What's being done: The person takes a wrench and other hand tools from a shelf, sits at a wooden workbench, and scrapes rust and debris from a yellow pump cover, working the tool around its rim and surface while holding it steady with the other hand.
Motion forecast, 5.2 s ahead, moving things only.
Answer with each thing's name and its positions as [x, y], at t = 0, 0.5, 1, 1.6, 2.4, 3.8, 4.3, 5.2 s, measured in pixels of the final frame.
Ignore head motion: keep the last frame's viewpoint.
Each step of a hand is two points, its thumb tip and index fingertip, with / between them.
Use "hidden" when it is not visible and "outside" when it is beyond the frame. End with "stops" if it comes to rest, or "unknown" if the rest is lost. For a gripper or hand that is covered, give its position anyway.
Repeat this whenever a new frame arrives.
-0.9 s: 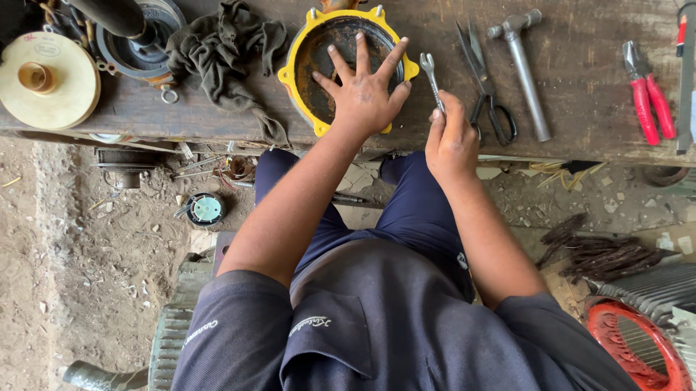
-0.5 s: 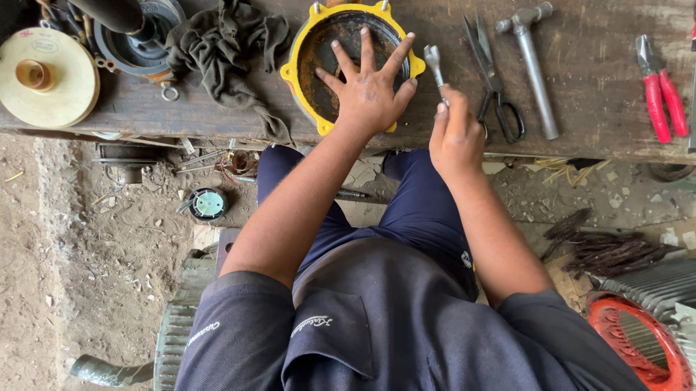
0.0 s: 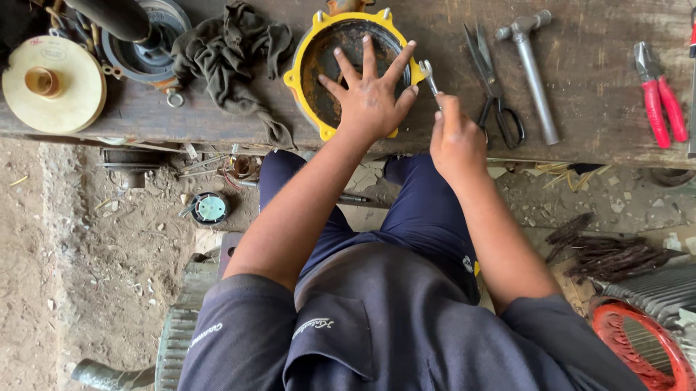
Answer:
silver open-end wrench: [437, 96] [446, 87] [436, 95] [434, 103] [432, 116] [434, 120] [441, 96] [429, 94]
left hand: [417, 94]/[412, 44] [414, 93]/[411, 44] [414, 96]/[410, 46] [414, 98]/[413, 51] [397, 117]/[412, 71] [399, 114]/[413, 68] [414, 91]/[409, 41] [412, 92]/[407, 42]
right hand: [441, 114]/[443, 95] [443, 110]/[444, 94] [439, 115]/[438, 98] [439, 119]/[440, 102] [434, 135]/[435, 121] [440, 134]/[440, 113] [444, 114]/[447, 92] [442, 111]/[441, 85]

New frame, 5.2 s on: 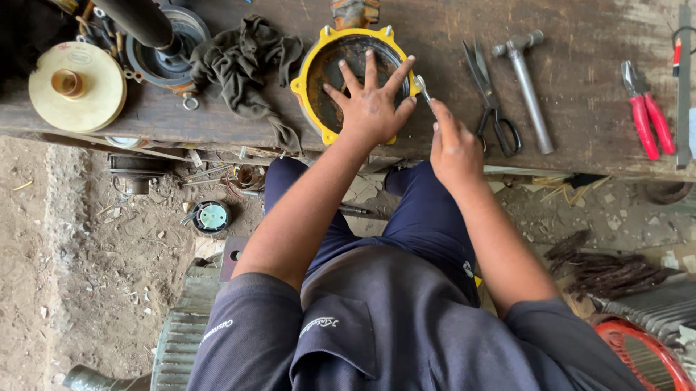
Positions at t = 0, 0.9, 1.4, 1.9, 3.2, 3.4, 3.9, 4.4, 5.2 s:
silver open-end wrench: [431, 105] [435, 105] [442, 100] [432, 109] [431, 107] [432, 108] [449, 104] [424, 134] [429, 130]
right hand: [442, 121]/[442, 97] [439, 126]/[435, 98] [441, 125]/[439, 97] [440, 125]/[437, 98] [441, 122]/[437, 96] [440, 125]/[435, 99] [456, 121]/[452, 97] [436, 150]/[427, 128] [435, 148]/[427, 126]

